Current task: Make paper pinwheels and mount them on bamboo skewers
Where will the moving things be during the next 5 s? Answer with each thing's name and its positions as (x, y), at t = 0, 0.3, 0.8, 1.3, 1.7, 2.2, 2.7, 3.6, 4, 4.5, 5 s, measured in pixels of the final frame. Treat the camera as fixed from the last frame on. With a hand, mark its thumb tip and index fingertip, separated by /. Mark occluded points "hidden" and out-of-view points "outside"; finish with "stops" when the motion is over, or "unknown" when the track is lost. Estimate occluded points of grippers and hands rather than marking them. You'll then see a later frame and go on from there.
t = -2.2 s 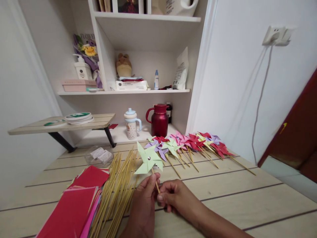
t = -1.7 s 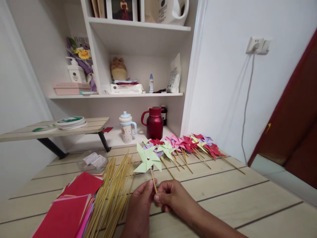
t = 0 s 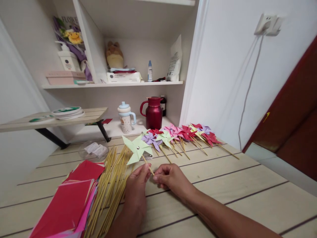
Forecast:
light green paper pinwheel on a skewer: (139, 149) (149, 137) (183, 124) (182, 132) (181, 134) (179, 135) (197, 128) (202, 133) (202, 136) (200, 136) (201, 142)
left hand: (148, 165)/(149, 166) (140, 160)/(141, 157) (155, 166)/(155, 166) (160, 167)/(160, 172) (159, 168)/(160, 173) (159, 167)/(160, 173) (159, 168)/(159, 172) stops
right hand: (151, 179)/(155, 181) (157, 164)/(160, 168) (194, 146)/(198, 150) (193, 149)/(194, 154) (194, 152)/(195, 155) (193, 154)/(194, 157) (207, 147)/(207, 152) (218, 152)/(219, 157) (219, 155)/(219, 158) (218, 154)/(219, 157) (222, 146)/(220, 151)

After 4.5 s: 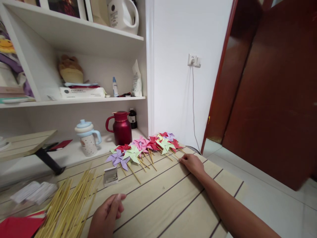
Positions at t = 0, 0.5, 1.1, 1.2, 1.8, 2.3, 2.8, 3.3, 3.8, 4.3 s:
left hand: (123, 195)/(126, 199) (123, 194)/(126, 199) (127, 208)/(131, 209) (131, 221)/(133, 223) outside outside outside outside outside outside
right hand: (181, 160)/(182, 163) (183, 153)/(182, 157) (151, 190)/(152, 192) (141, 206)/(144, 207) (109, 235)/(104, 230) outside outside outside outside outside

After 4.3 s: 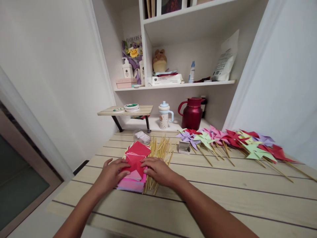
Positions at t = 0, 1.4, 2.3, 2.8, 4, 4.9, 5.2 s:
red paper square with diagonal slits: (134, 166) (208, 145) (198, 157) (186, 147) (189, 150) (191, 148) (195, 150)
left hand: (129, 172)/(131, 168) (190, 135)/(186, 128) (188, 150)/(196, 149) (180, 146)/(182, 142) (185, 148)/(186, 144) (182, 149)/(185, 146) (180, 147)/(188, 147)
right hand: (144, 171)/(139, 168) (210, 141)/(205, 142) (203, 156)/(199, 157) (206, 151)/(208, 139) (201, 158)/(195, 161) (205, 154)/(200, 157) (209, 154)/(205, 158)

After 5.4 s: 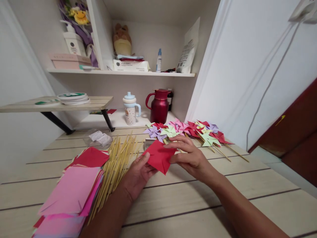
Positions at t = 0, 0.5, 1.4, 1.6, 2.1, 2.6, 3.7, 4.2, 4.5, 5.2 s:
red paper square with diagonal slits: (159, 156) (154, 153) (156, 158) (153, 158) (151, 157) (152, 158) (156, 157) (156, 157) stops
left hand: (149, 153)/(155, 151) (152, 153)/(151, 148) (155, 156)/(156, 152) (153, 156)/(156, 152) (149, 154)/(151, 150) (151, 155)/(152, 150) (154, 156)/(157, 152) (154, 155)/(158, 151) (155, 155)/(160, 151) (161, 161)/(159, 148)
right hand: (173, 158)/(170, 164) (175, 144)/(172, 136) (175, 148)/(173, 142) (161, 167)/(156, 165) (164, 169)/(154, 167) (164, 166)/(157, 167) (162, 169)/(158, 168) (159, 170)/(158, 171) (161, 161)/(162, 165) (162, 163)/(163, 167)

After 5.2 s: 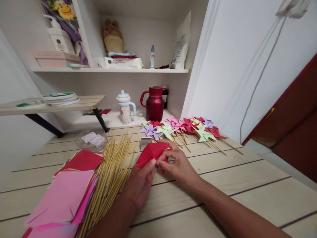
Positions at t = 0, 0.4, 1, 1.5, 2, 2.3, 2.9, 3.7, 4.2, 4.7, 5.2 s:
red paper square with diagonal slits: (154, 154) (153, 155) (159, 162) (163, 154) (164, 152) (163, 156) (160, 157) (160, 159) (161, 160) (158, 162) (155, 161)
left hand: (157, 160)/(154, 146) (155, 159)/(152, 149) (161, 163)/(159, 159) (158, 156)/(155, 145) (156, 159)/(153, 149) (157, 160)/(156, 152) (157, 159)/(155, 162) (158, 159)/(156, 164) (155, 155)/(156, 152) (159, 158)/(159, 153) (154, 158)/(153, 158)
right hand: (158, 162)/(159, 165) (160, 155)/(160, 147) (159, 160)/(160, 159) (163, 151)/(161, 149) (166, 147)/(162, 146) (164, 152)/(158, 149) (162, 154)/(159, 150) (160, 158)/(157, 153) (159, 157)/(157, 155) (157, 159)/(155, 155) (159, 154)/(154, 153)

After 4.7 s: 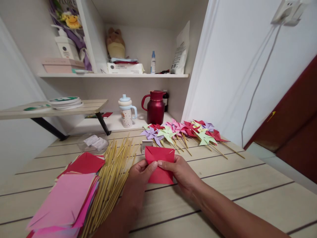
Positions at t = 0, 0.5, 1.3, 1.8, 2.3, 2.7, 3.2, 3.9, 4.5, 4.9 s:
red paper square with diagonal slits: (159, 165) (156, 164) (147, 165) (148, 163) (150, 165) (152, 163) stops
left hand: (160, 162)/(160, 156) (155, 161)/(155, 161) (147, 158)/(150, 156) (147, 158)/(150, 153) (151, 159)/(154, 156) (151, 160)/(153, 156) (151, 159)/(155, 157) (150, 159)/(153, 156) (153, 161)/(155, 160) (154, 163)/(155, 161)
right hand: (158, 162)/(156, 159) (160, 157)/(155, 157) (159, 171)/(156, 165) (160, 172)/(154, 161) (161, 158)/(156, 161) (158, 169)/(155, 163) (159, 166)/(155, 164) (157, 176)/(155, 170) (155, 167)/(159, 170) (155, 168)/(160, 171)

